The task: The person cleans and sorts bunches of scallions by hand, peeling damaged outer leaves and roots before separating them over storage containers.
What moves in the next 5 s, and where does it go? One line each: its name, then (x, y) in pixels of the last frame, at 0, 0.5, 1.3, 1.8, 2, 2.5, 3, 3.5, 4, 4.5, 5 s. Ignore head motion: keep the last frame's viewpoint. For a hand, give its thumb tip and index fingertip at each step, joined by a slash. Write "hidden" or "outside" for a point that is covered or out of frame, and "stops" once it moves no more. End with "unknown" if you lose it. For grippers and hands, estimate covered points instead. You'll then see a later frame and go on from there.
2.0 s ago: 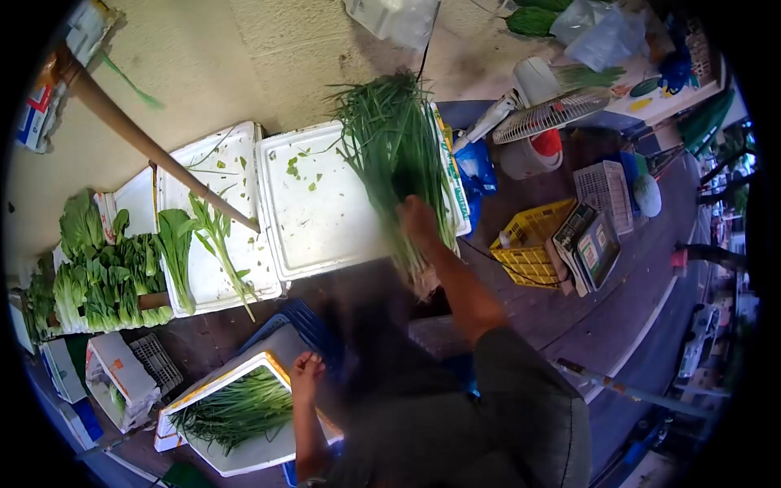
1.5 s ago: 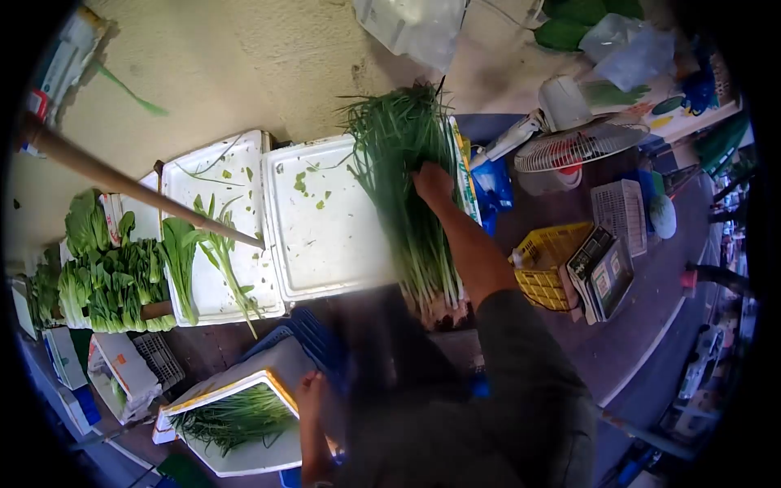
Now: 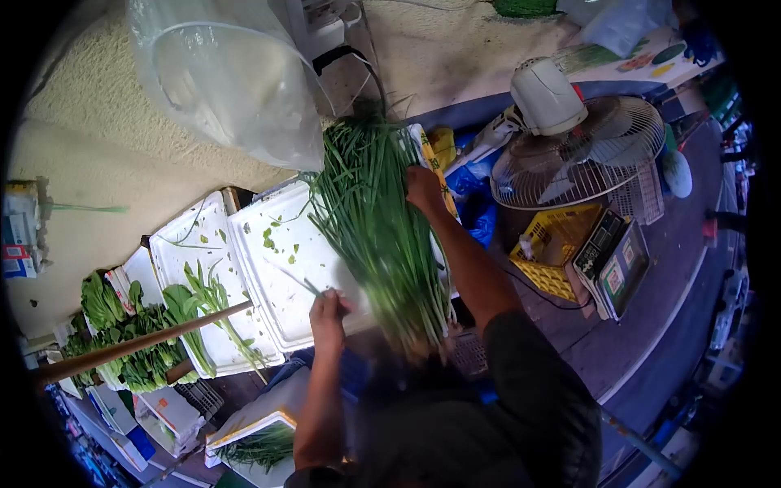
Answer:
green scallion leaf scraps: (305, 284) (305, 334) (304, 332) (305, 337) (304, 337) (306, 337) (302, 339) (311, 361) (288, 458) outside hidden
left hand: (329, 291)/(338, 294) (322, 334)/(331, 337) (322, 331)/(330, 336) (321, 335)/(331, 340) (320, 338)/(330, 342) (322, 336)/(332, 341) (318, 339)/(330, 342) (318, 361)/(327, 357) (291, 458)/(295, 455) outside outside
right hand: (407, 178)/(407, 175) (410, 175)/(411, 177) (409, 173)/(411, 174) (407, 169)/(411, 172) (403, 169)/(409, 172) (414, 166)/(415, 172) (428, 154)/(425, 157) (338, 381)/(343, 378) (402, 328)/(410, 313) (295, 454)/(293, 448) (334, 444)/(335, 439)

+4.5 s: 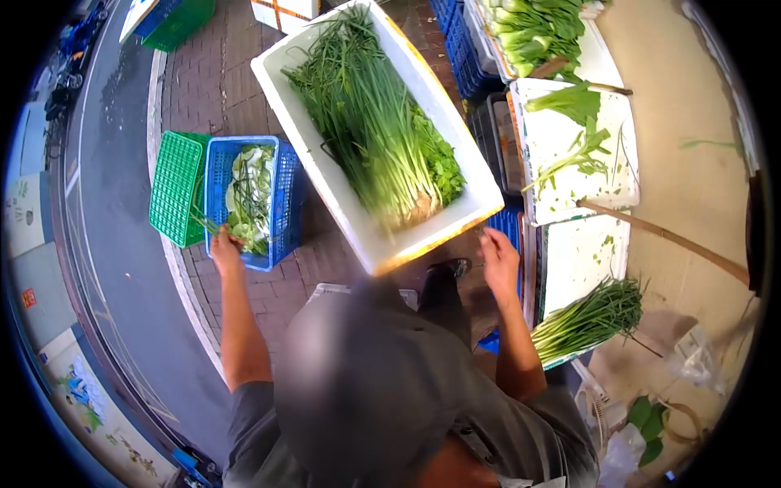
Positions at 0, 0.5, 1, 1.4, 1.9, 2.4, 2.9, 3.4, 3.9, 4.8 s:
small bunch of scallions: hidden hidden (378, 203) (385, 206) (240, 211) (197, 284) (212, 272) (207, 273) (227, 235) (283, 213)
short scallion leaf: hidden hidden hidden hidden hidden (157, 217) (214, 249) hidden hidden hidden
left hand: (223, 226)/(227, 226) (283, 231)/(286, 227) (377, 204)/(379, 202) (372, 201)/(379, 200) (241, 206)/(247, 197) (194, 284)/(195, 278) (212, 275)/(214, 267) (214, 279)/(219, 271) (236, 248)/(241, 240) (302, 219)/(308, 220)
right hand: (484, 239)/(485, 232) (386, 225)/(391, 226) (400, 248)/(397, 245) (401, 221)/(399, 231) (335, 201)/(331, 207) (170, 228)/(173, 233) (216, 254)/(225, 258) (200, 227)/(207, 227) (425, 171)/(426, 174) (417, 175)/(419, 173)

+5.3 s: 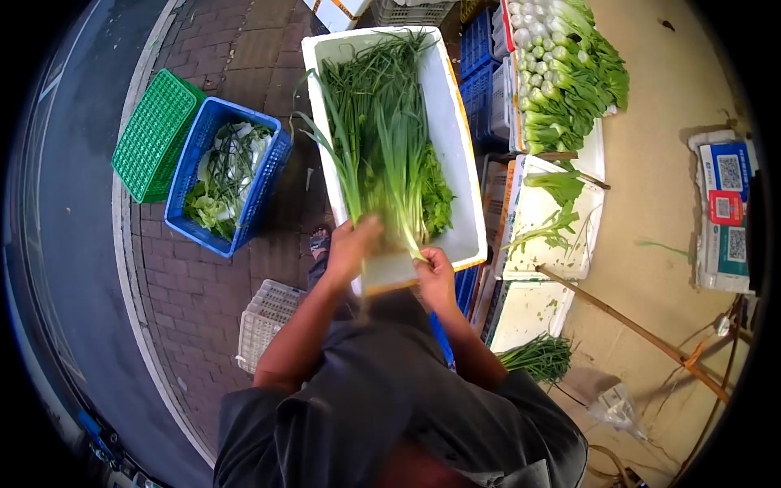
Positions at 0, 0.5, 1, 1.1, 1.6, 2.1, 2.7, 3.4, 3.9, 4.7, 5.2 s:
small bunch of scallions: (355, 207) (348, 211) (262, 207) (227, 205) (207, 221) (157, 265) (246, 200) (549, 376) (519, 390) (523, 364) hidden
thin yellowish scallion leaf: hidden hidden (320, 238) (338, 245) (335, 245) (215, 185) hidden hidden hidden hidden hidden
left hand: (374, 219)/(376, 222) (353, 218)/(356, 212) (261, 206)/(270, 194) (223, 203)/(234, 188) (206, 224)/(213, 212) (159, 276)/(165, 261) (254, 246)/(251, 234) (414, 250)/(405, 235) (434, 252)/(424, 243) (397, 235)/(389, 230) (402, 237)/(397, 227)
right hand: (416, 262)/(417, 255) (374, 274)/(366, 262) (354, 282)/(354, 284) (370, 266)/(368, 268) (361, 253)/(364, 255) (231, 198)/(238, 180) (237, 206)/(237, 199) (537, 362)/(540, 360) (525, 383)/(522, 384) (523, 347)/(529, 346) (476, 314)/(479, 307)

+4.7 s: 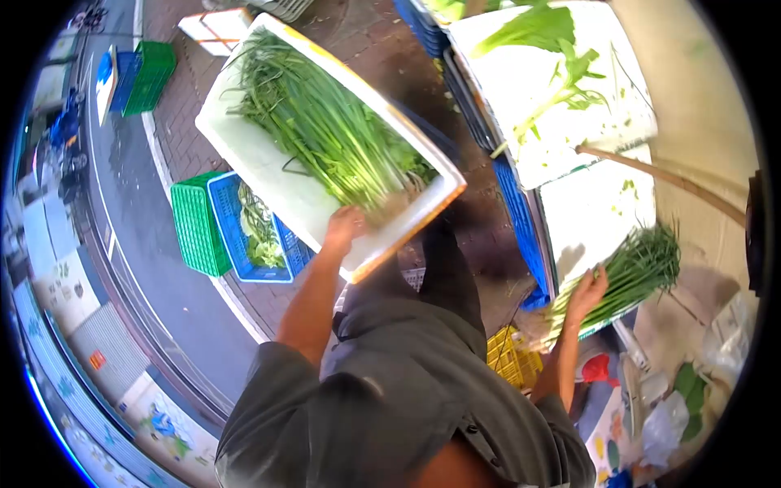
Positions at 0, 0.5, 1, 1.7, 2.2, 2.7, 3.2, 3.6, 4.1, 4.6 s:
large bunch of scallions: hidden (354, 151) (328, 183) (281, 214) (287, 204) (311, 214) (315, 217) (316, 215) (310, 219) (304, 218)
left hand: (358, 209)/(356, 205) (395, 196)/(389, 189) (355, 240)/(356, 232) (296, 267)/(305, 258) (292, 277)/(288, 257) (318, 266)/(321, 259) (328, 266)/(329, 261) (328, 268)/(324, 263) (325, 272)/(316, 266) (307, 275)/(307, 260)
right hand: (590, 272)/(601, 266) (483, 257)/(487, 246) (359, 212)/(363, 203) (216, 301)/(214, 291) (306, 236)/(320, 225) (329, 239)/(327, 233) (351, 232)/(362, 225) (324, 222)/(340, 223) (319, 239)/(326, 234) (333, 237)/(341, 234)

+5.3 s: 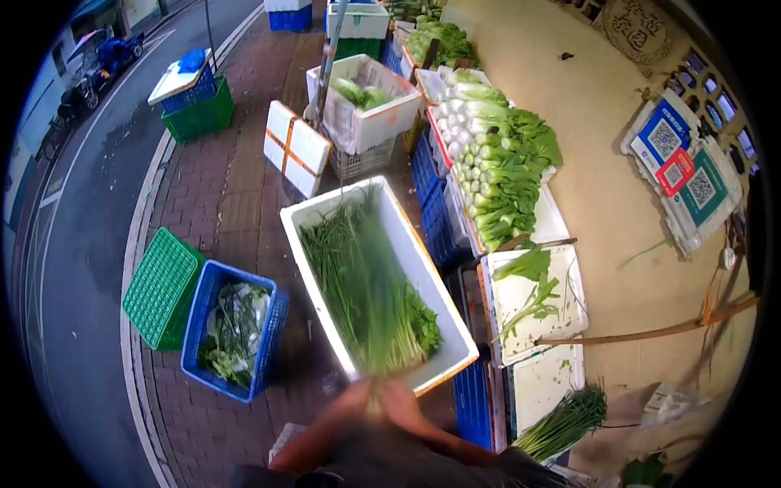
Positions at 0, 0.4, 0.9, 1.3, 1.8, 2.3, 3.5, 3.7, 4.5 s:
large bunch of scallions: (376, 323) (378, 325) (347, 347) (348, 351) (359, 350) (362, 349) (361, 357) (364, 357) (363, 348)
long wilted scallion leaf: hidden hidden hidden hidden hidden hidden (384, 350) (375, 360) (492, 358)
left hand: (378, 393)/(378, 386) (389, 396)/(386, 389) (350, 385)/(347, 387) (353, 386)/(356, 385) (366, 390)/(366, 384) (370, 394)/(368, 385) (361, 389)/(369, 383) (369, 384)/(374, 384) (365, 378)/(367, 378)
right hand: (381, 391)/(383, 385) (409, 390)/(406, 390) (409, 366)/(408, 370) (377, 366)/(375, 370) (371, 374)/(368, 373) (384, 370)/(385, 377) (382, 374)/(377, 378) (375, 388)/(372, 392) (478, 370)/(469, 377)

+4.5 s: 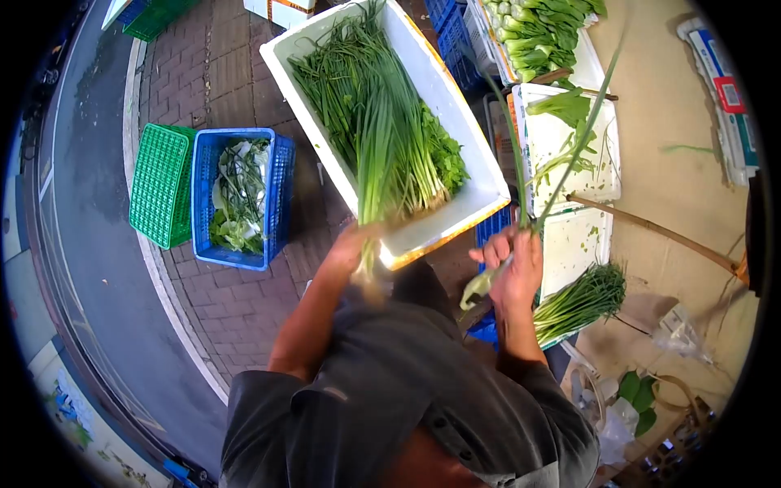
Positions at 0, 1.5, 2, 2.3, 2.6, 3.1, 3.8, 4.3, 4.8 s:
large bunch of scallions: (373, 189) (151, 278) (150, 312) (196, 224) (245, 165) (324, 179) (451, 183) (501, 212) (496, 238)
long wilted scallion leaf: (543, 213) (274, 167) (202, 223) hidden hidden hidden hidden hidden hidden
left hand: (378, 227)/(381, 226) (184, 350)/(192, 342) (183, 348)/(191, 345) (238, 269)/(242, 256) (267, 250)/(277, 237) (256, 135)/(293, 110) (405, 106)/(420, 95) (465, 84)/(475, 85) (454, 68)/(457, 74)
right hand: (525, 229)/(511, 236) (267, 202)/(266, 212) (219, 253)/(225, 247) (217, 262)/(220, 260) (268, 222)/(268, 213) (407, 268)/(410, 251) (490, 309)/(494, 297) (496, 328)/(501, 321) (499, 331)/(503, 322)

